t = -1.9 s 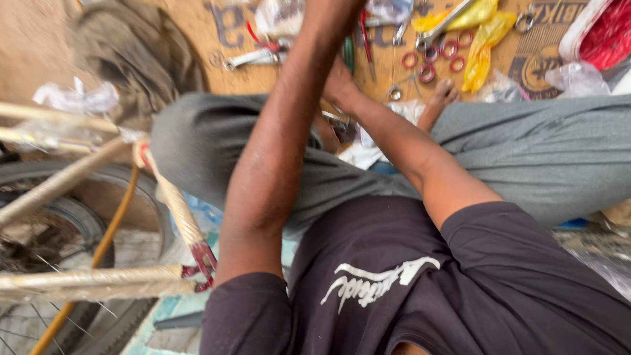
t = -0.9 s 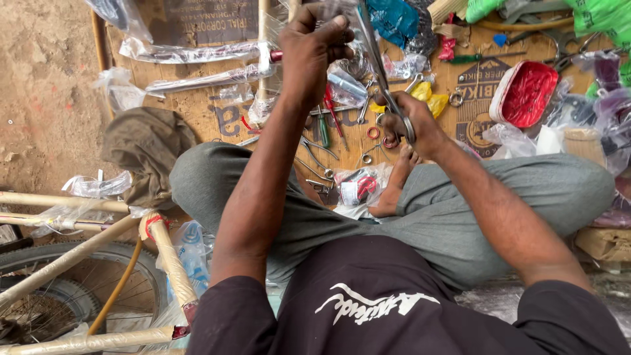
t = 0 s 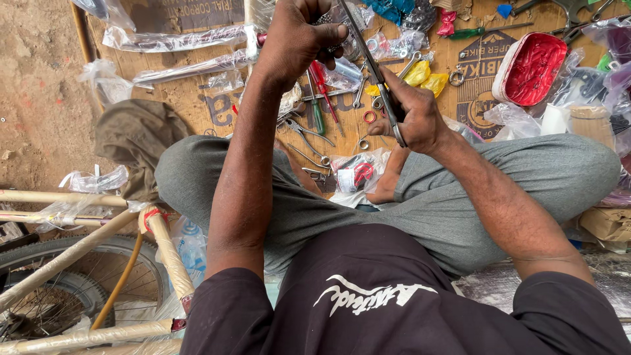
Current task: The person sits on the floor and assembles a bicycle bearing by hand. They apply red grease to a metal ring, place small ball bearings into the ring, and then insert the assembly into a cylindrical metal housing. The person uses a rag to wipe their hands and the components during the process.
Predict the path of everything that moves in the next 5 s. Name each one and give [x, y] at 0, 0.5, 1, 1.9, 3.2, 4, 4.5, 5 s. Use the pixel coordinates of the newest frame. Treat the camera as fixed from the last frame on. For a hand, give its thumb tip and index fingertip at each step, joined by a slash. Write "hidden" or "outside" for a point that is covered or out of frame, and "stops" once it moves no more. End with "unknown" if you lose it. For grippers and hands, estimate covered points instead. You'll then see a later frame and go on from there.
large metal scissors with dark handles: [380, 79] [358, 78] [388, 70] [450, 53] stops
small plastic packet of ball bearings: [333, 24] [342, 31] [350, 39] [395, 38] [370, 43] [371, 58] [362, 47] [354, 36]
handful of small steel ball bearings: hidden hidden hidden hidden [377, 66] [366, 80] [381, 77] [397, 75]
right hand: [369, 139]/[380, 64] [356, 112]/[370, 87] [462, 46]/[467, 47] [423, 14]/[389, 21] [393, 40]/[378, 45] [381, 57]/[368, 59] [423, 63]/[413, 64] unknown

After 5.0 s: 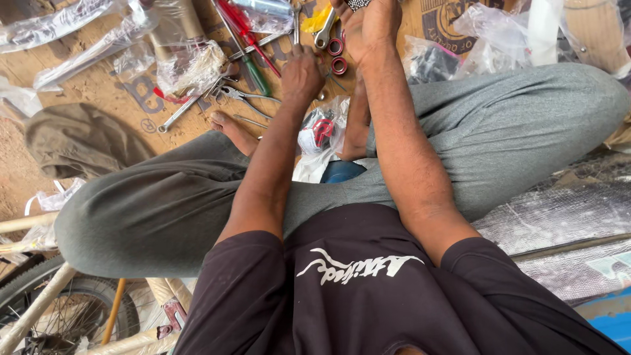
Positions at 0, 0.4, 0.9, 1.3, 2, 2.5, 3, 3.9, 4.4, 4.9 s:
handful of small steel ball bearings: [342, 7] outside outside [328, 32] [291, 31] [293, 30] [286, 38] stops
metal bearing ring with red grease: hidden hidden hidden [295, 85] [276, 66] [284, 69] [273, 77] [262, 73] [241, 82] [263, 75]
left hand: [318, 63]/[310, 53] [322, 58]/[308, 44] outside [277, 34]/[289, 42] [263, 15]/[279, 31] [273, 26]/[284, 31] [263, 37]/[274, 35] [246, 24]/[263, 34] [224, 29]/[248, 35] [255, 27]/[271, 39]

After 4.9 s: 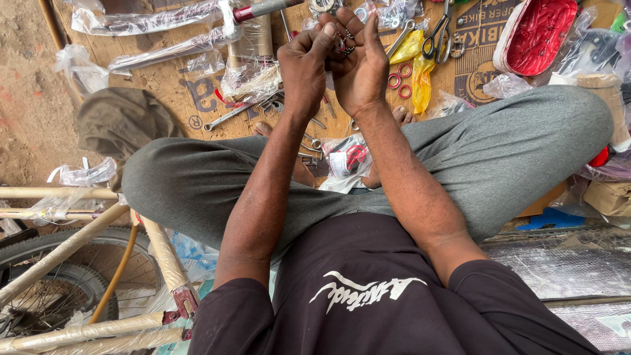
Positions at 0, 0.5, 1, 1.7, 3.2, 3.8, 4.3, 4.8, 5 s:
handful of small steel ball bearings: [348, 45] [344, 45] [352, 46] hidden [348, 53] [350, 51] [365, 48] [349, 54] [349, 53]
right hand: [380, 21]/[342, 12] [368, 26]/[335, 15] [375, 21]/[345, 12] [362, 33]/[349, 12] [373, 32]/[342, 19] [376, 28]/[344, 18] [376, 27]/[366, 17] [373, 32]/[344, 21] [369, 34]/[344, 21]

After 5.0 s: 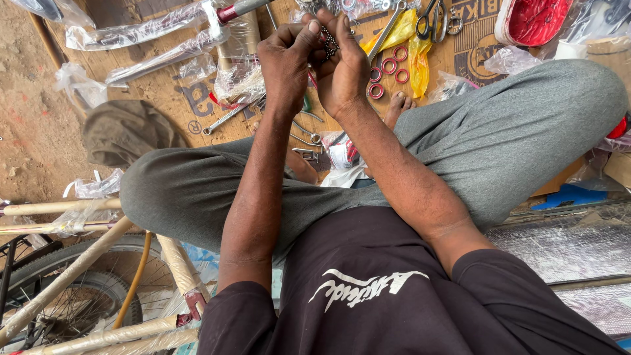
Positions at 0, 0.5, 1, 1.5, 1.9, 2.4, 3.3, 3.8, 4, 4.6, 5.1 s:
metal bearing ring with red grease: [321, 35] [326, 34] [324, 34] [321, 38] [323, 39] [322, 34] [322, 39] [315, 33] [308, 35] [322, 38] [318, 32]
left hand: [314, 26]/[317, 32] [321, 36]/[323, 37] [320, 39]/[319, 37] [310, 26]/[314, 37] [318, 30]/[320, 35] [315, 36]/[318, 41] [313, 27]/[317, 36] [303, 31]/[311, 38] [291, 30]/[301, 40] [316, 29]/[318, 38] [310, 31]/[317, 36]
right hand: [349, 23]/[322, 13] [357, 16]/[332, 9] [348, 17]/[333, 6] [357, 23]/[322, 14] [349, 23]/[318, 11] [346, 19]/[325, 11] [355, 23]/[323, 14] [356, 19]/[325, 8] [352, 22]/[323, 9] [351, 27]/[319, 12] [351, 18]/[323, 9]

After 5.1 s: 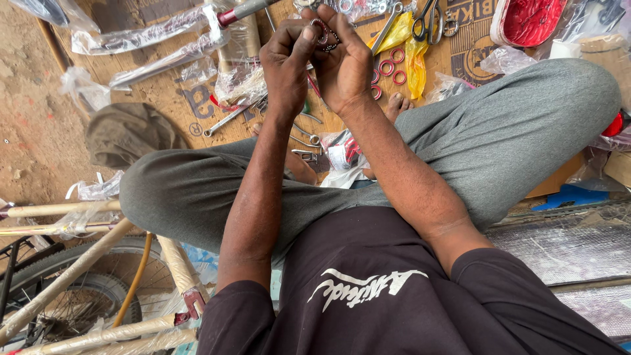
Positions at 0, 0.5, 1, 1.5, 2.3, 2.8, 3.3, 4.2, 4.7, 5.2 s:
handful of small steel ball bearings: [330, 44] [327, 44] [329, 43] [331, 42] [327, 42] [328, 41] hidden hidden hidden [426, 41]
metal bearing ring with red grease: [317, 33] [312, 33] [314, 32] [315, 36] [312, 40] [311, 41] [318, 44] [324, 53] [342, 99] hidden
left hand: [309, 31]/[316, 37] [294, 30]/[307, 32] [295, 29]/[308, 31] [291, 26]/[307, 30] [287, 25]/[307, 30] [288, 25]/[307, 32] [297, 27]/[314, 33] [307, 35]/[324, 43] [342, 88]/[341, 97] [366, 88]/[368, 80]
right hand: [351, 18]/[323, 10] [336, 27]/[320, 5] [340, 23]/[326, 7] [340, 22]/[327, 5] [333, 23]/[325, 6] [337, 21]/[326, 5] [326, 26]/[323, 8] unknown

